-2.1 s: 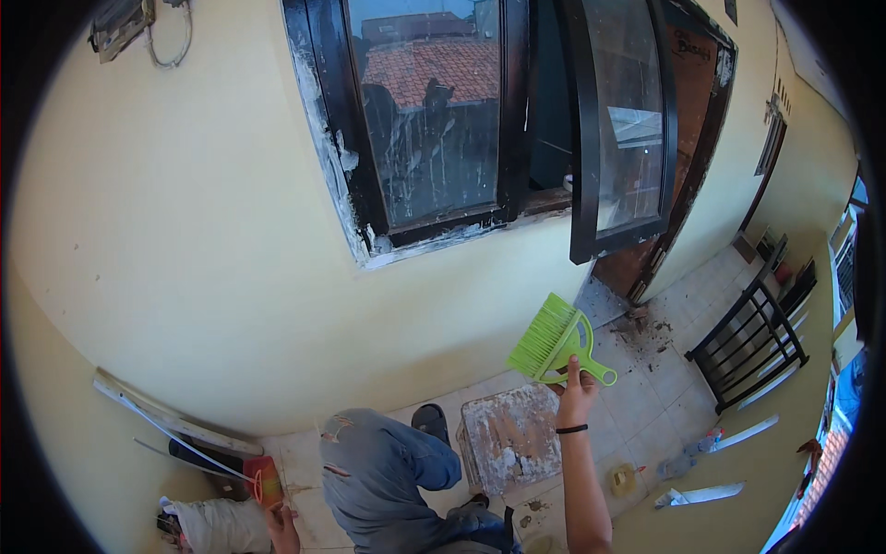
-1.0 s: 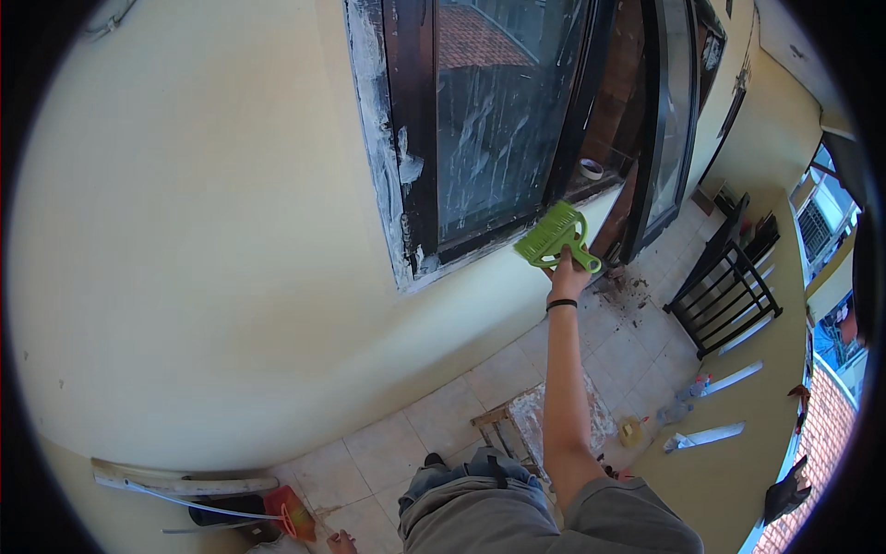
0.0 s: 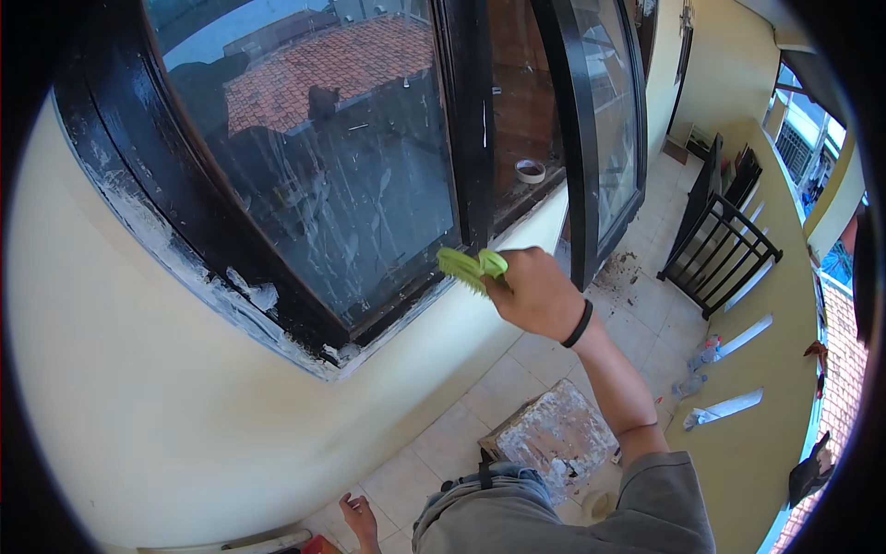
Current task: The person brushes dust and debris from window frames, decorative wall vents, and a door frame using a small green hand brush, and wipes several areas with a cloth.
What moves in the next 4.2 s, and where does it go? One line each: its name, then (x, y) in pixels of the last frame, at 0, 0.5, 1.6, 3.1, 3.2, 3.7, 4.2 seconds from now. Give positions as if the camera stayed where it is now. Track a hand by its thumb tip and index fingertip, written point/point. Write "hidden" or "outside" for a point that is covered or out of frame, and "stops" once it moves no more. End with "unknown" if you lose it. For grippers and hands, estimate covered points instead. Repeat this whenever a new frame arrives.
small green hand brush: (468, 267) (465, 226) hidden hidden hidden (277, 360) (377, 412)
left hand: (361, 498)/(348, 493) (389, 508)/(376, 503) (375, 492)/(366, 489) (365, 496)/(353, 494) (367, 500)/(355, 499) (379, 521)/(366, 519) (388, 541)/(378, 537)
right hand: (490, 282)/(493, 275) (497, 265)/(488, 237) unknown

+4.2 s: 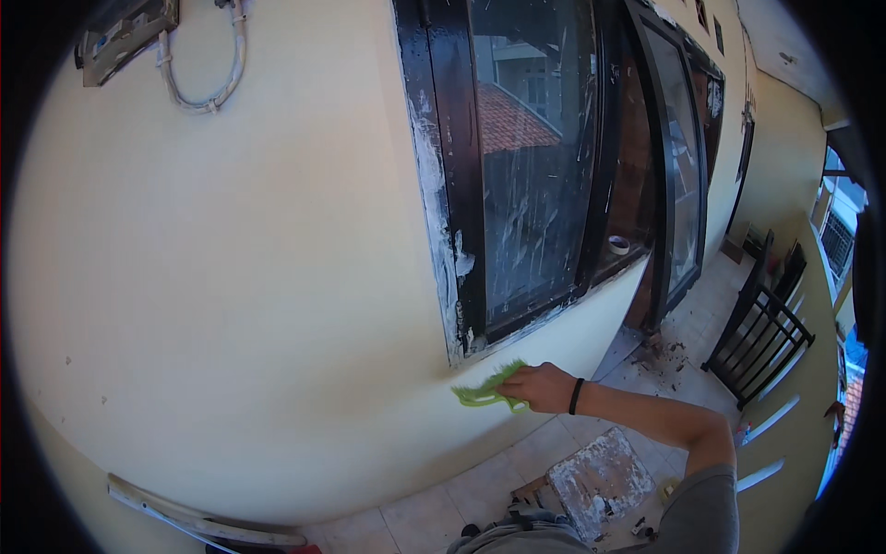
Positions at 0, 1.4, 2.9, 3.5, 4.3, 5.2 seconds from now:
small green hand brush: (491, 389) (570, 326) outside (734, 520) (734, 494) (794, 335)
paint-stained wooden stool: (598, 482) (598, 482) (598, 482) (600, 476) (559, 495) (659, 390)
left hand: outside/(398, 553) (434, 552)/(423, 547) (694, 486)/(691, 484) (661, 485)/(651, 467) (613, 497)/(597, 493) (691, 383)/(674, 386)
right hand: (516, 380)/(497, 372) (564, 356)/(565, 347) outside (736, 526)/(737, 524) (739, 491)/(741, 497) (795, 339)/(796, 341)

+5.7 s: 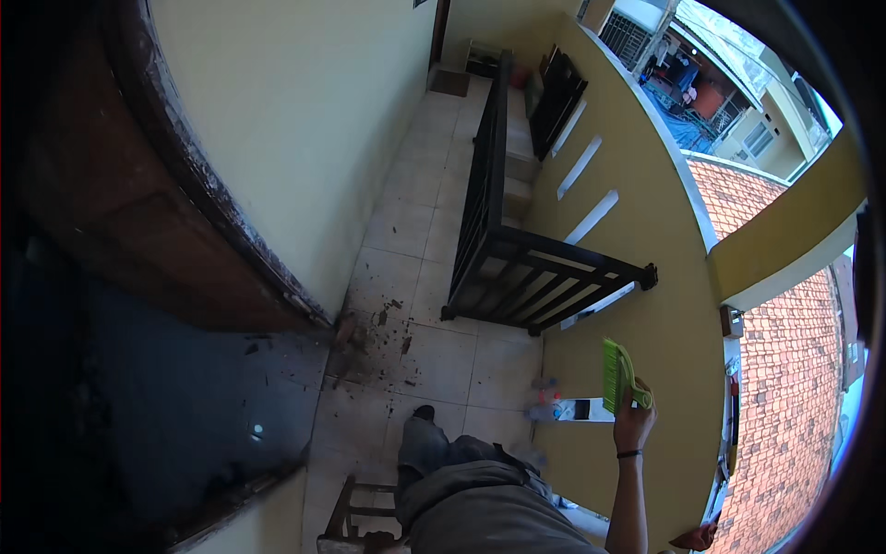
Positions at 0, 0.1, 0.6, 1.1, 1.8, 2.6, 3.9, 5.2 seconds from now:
small green hand brush: (620, 377) (596, 357) (562, 302) (463, 349) (387, 545) (361, 541) (382, 157) (396, 109)
paint-stained wooden stool: (359, 526) (361, 514) (363, 538) outside outside outside (371, 191) (385, 151)
left hand: (413, 529)/(393, 519) (411, 513)/(389, 504) (374, 470)/(344, 466) (478, 502)/(466, 510) (525, 543)/(528, 542) outside (295, 216)/(305, 228) (324, 184)/(324, 189)
right hand: (631, 389)/(633, 383) (608, 374)/(610, 367) (574, 317)/(575, 312) (481, 342)/(472, 332) (366, 544)/(359, 534) (350, 525)/(359, 523) (399, 128)/(401, 144) (413, 83)/(422, 97)

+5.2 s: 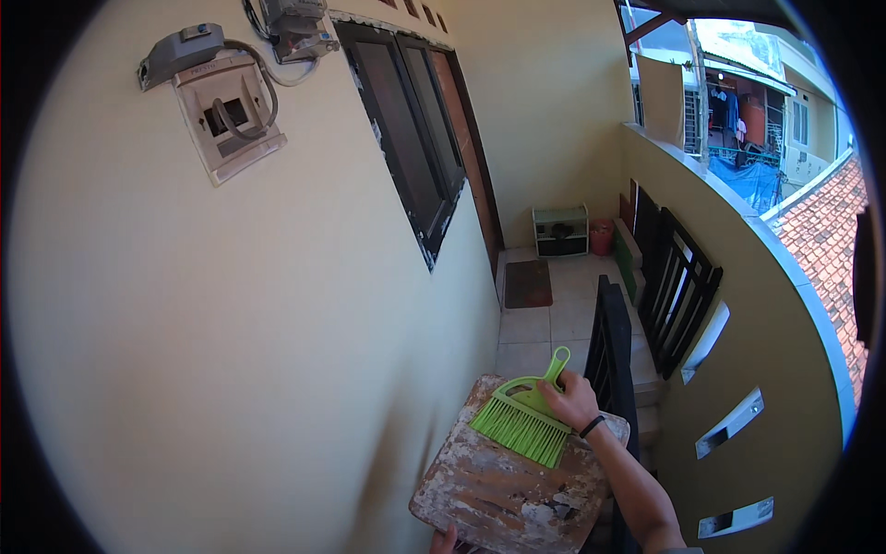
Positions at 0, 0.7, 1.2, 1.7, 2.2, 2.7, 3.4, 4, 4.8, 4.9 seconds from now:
small green hand brush: (525, 415) (519, 422) (507, 420) (598, 406) hidden hidden (656, 394) (661, 403) hidden hidden
paint-stained wooden stool: (518, 468) (528, 470) (527, 460) (492, 456) (523, 406) stops
left hand: (456, 528)/(456, 514) (492, 527)/(490, 520) (511, 518)/(513, 517) (469, 501)/(462, 509) (404, 382)/(381, 374) (538, 477)/(515, 431) (505, 216)/(492, 221) (529, 146)/(527, 140) (663, 119)/(666, 111) (677, 130)/(679, 123)
right hand: (540, 383)/(552, 386) (524, 384)/(537, 386) (505, 392)/(517, 392) (603, 393)/(608, 379) (616, 404)/(620, 403) (613, 403)/(622, 402) (664, 401)/(668, 394) (673, 401)/(678, 397) (667, 397)/(671, 388) (655, 388)/(660, 379)

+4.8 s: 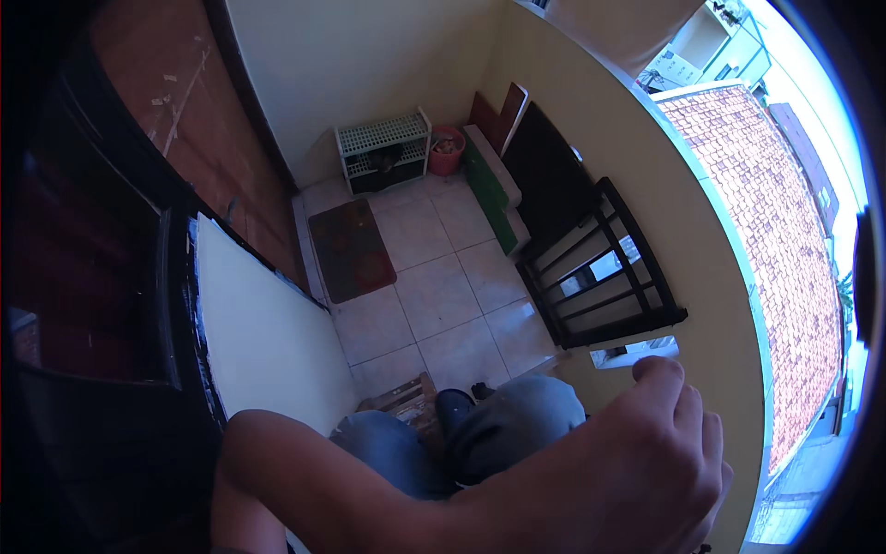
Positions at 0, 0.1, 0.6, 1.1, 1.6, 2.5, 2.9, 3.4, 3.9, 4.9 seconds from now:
left hand: (624, 474)/(637, 457) (637, 426)/(646, 405) (304, 159)/(271, 146) outside unknown
right hand: (545, 398)/(548, 388) (533, 392)/(536, 382) (495, 298)/(497, 290) unknown

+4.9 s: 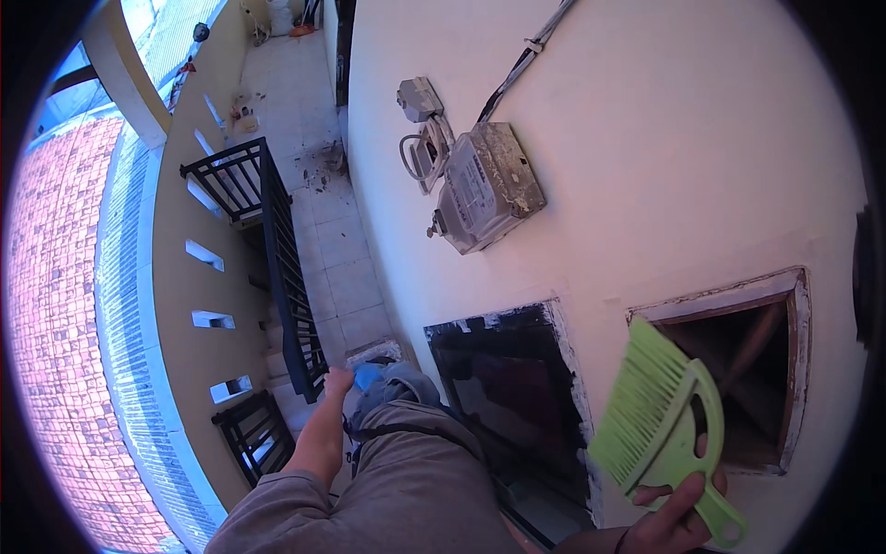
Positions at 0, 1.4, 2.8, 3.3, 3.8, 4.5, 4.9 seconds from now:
small green hand brush: (664, 420) (517, 52) (498, 78) (482, 195) (489, 230) (509, 249) (523, 133)
left hand: (349, 368)/(335, 369) (334, 375)/(327, 378) (332, 364)/(327, 367) (325, 367)/(319, 368) (333, 376)/(328, 379) (311, 376)/(307, 382) (327, 376)/(321, 382)
right hand: (638, 468)/(666, 440) (517, 58)/(532, 94) (528, 117)/(544, 147) (513, 162)/(533, 199) (466, 280)/(485, 234) (496, 320)/(524, 265) (521, 152)/(537, 178)

